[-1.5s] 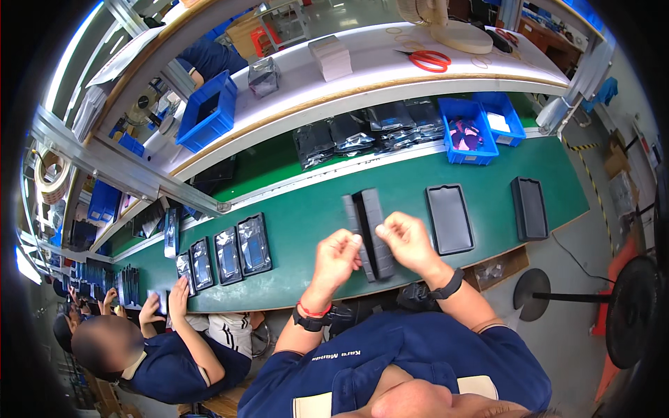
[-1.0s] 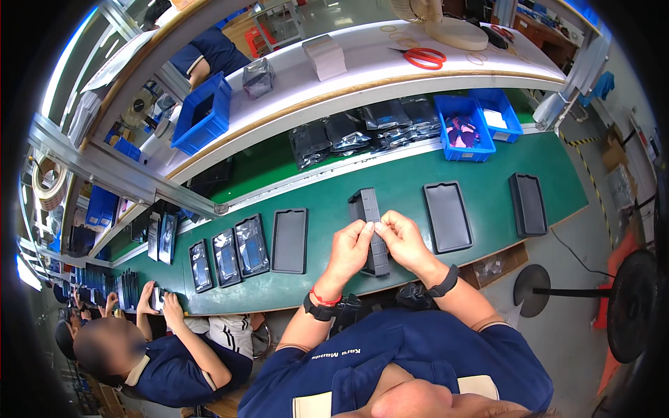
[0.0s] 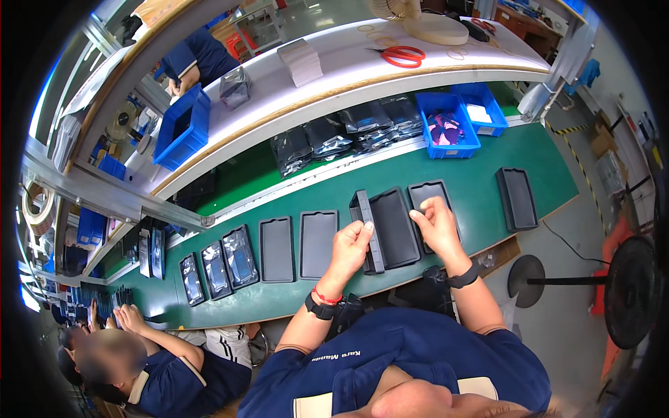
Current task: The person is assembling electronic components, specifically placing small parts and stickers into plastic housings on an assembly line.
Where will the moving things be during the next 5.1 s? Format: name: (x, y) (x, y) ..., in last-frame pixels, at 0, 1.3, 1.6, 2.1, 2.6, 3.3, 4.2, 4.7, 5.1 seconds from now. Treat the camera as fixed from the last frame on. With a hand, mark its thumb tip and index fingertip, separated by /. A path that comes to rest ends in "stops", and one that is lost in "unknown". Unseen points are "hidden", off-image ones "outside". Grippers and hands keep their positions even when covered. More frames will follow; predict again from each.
black plastic tray: (318, 245) (318, 245) (318, 245) (318, 245) (318, 245) (318, 245) (318, 245) (269, 270) (263, 273)
black plastic tray: (364, 230) (304, 243) (306, 244) (306, 244) (306, 244) (306, 244) (292, 236) (299, 244) (298, 249)
black plastic tray: (368, 230) (344, 240) (344, 240) (344, 240) (344, 240) (344, 240) (330, 229) stops
black plastic tray: (432, 212) (432, 216) (438, 211) (448, 220) (468, 216) (456, 210) stops
black plastic tray: (432, 212) (432, 216) (438, 211) (448, 220) (470, 216) (486, 203) (488, 196) stops
left hand: (371, 224)/(365, 244) (327, 241)/(311, 233) (380, 240)/(370, 235) (446, 219)/(439, 228) (469, 209)/(461, 225) (470, 218)/(464, 214) (334, 262)/(299, 235) (335, 263)/(306, 242) (337, 260)/(307, 241)
right hand: (410, 214)/(414, 217) (444, 211)/(457, 202) (459, 212)/(466, 209) (453, 226)/(453, 231) (478, 215)/(473, 222) (503, 199)/(506, 205) (448, 143)/(452, 124) (444, 143)/(438, 119) (445, 142)/(434, 122)

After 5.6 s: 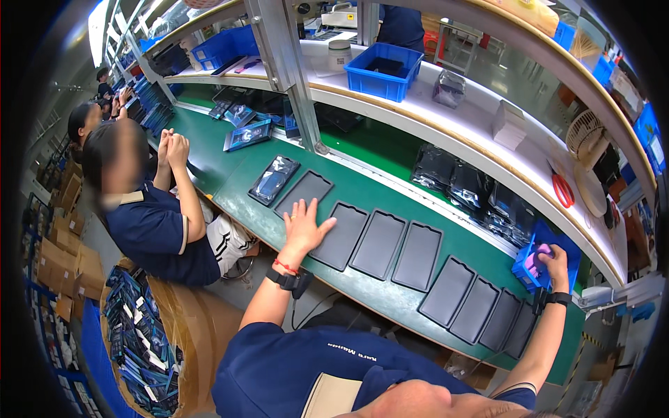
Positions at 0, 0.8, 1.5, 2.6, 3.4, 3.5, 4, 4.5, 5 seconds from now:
bunch of pink and purple stickers: (538, 259) (332, 231) (288, 223) (341, 232) (413, 259) (417, 261) (455, 285) (475, 295) (501, 294)
pink and purple sticker: hidden hidden hidden hidden hidden hidden (465, 304) (471, 316) (471, 316)
left hand: (334, 222)/(312, 199) (336, 237)/(349, 234) (298, 234)/(297, 221) (358, 249)/(356, 232) (417, 276)/(423, 267) (419, 276)/(425, 268) (454, 301)/(460, 291) (472, 311)/(474, 305) (501, 308)/(502, 304)
right hand: (540, 259)/(545, 249) (351, 218)/(354, 211) (315, 210)/(322, 202) (386, 236)/(396, 226) (442, 277)/(448, 279) (451, 285)/(465, 285) (476, 303)/(475, 309) (496, 312)/(494, 316) (515, 320)/(516, 321)

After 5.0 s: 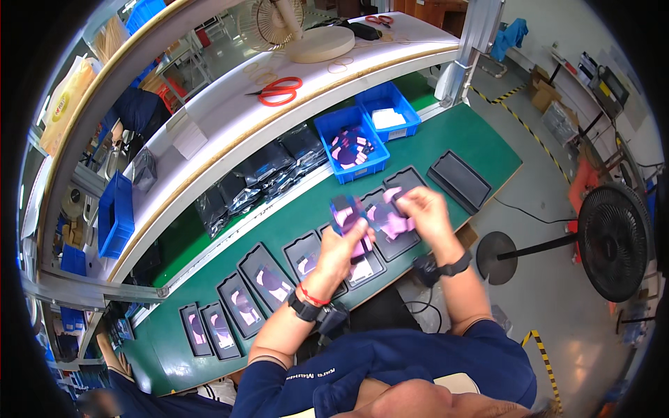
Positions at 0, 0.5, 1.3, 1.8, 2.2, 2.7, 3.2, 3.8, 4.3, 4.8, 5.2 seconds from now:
bunch of pink and purple stickers: (348, 219) (355, 147) (350, 147) stops
stack of white cards: (388, 118) (386, 119) (381, 118) (279, 265) (218, 337) (212, 360) (215, 353) (215, 355) (215, 355) (223, 334) (216, 350)
pink and purple sticker: (398, 207) (419, 207) stops
white card: hidden hidden hidden hidden (232, 304) (196, 335) stops
white card: hidden hidden hidden hidden hidden hidden hidden hidden hidden (230, 332) (238, 310)
left hand: (367, 224)/(366, 217) (357, 145)/(340, 137) (353, 174)/(343, 160) (282, 269)/(283, 253) (221, 340)/(217, 328) (213, 360)/(208, 351) (213, 352)/(214, 341) (220, 351)/(216, 344) (217, 353)/(213, 345) (232, 336)/(227, 325) (220, 353)/(215, 343)
right hand: (398, 206)/(401, 205) (391, 125)/(407, 124) (379, 116)/(384, 103) (287, 252)/(278, 236) (233, 297)/(235, 295) (206, 341)/(208, 328) (218, 333)/(222, 332) (221, 338)/(220, 336) (229, 324)/(221, 311) (241, 322)/(240, 319) (244, 306)/(238, 294)

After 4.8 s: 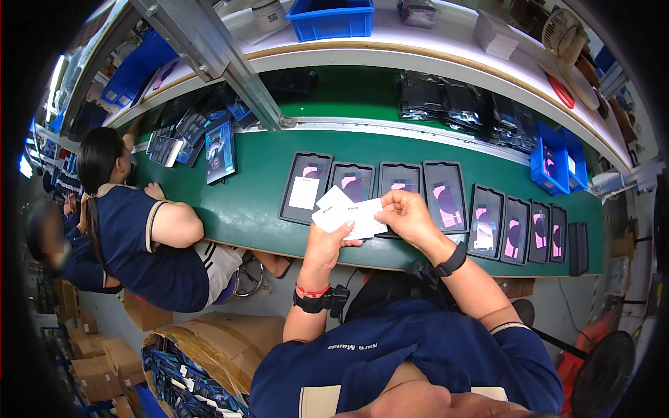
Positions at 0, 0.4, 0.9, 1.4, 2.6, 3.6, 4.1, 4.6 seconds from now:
stack of white cards: (341, 213) (312, 224) (312, 225) (355, 220) (454, 212) (496, 219) (514, 231) (515, 226)
white card: (366, 217) (402, 203) (403, 210) stops
white card: hidden hidden hidden hidden hidden (467, 224) (489, 225) (489, 225)
left hand: (352, 222)/(350, 206) (317, 230)/(312, 216) (313, 226)/(308, 213) (358, 224)/(354, 210) (445, 218)/(444, 205) (498, 226)/(494, 219) (514, 240)/(512, 230) (512, 226)/(510, 217)
right hand: (376, 215)/(377, 211) (394, 203)/(401, 187) (352, 202)/(356, 197) (397, 218)/(393, 203) (485, 224)/(486, 216) (516, 235)/(514, 236) (516, 234)/(516, 238) (557, 240)/(562, 241)

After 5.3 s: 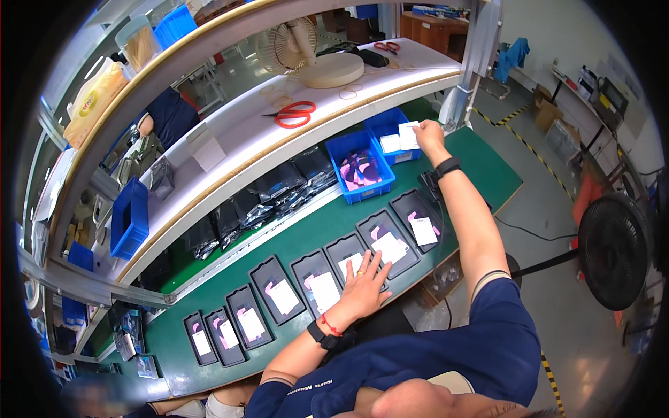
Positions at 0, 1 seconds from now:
stack of white cards: (409, 136) (390, 144)
left hand: (389, 294)/(388, 265) (236, 263)/(227, 236)
right hand: (413, 128)/(418, 132) (400, 248)/(393, 228)

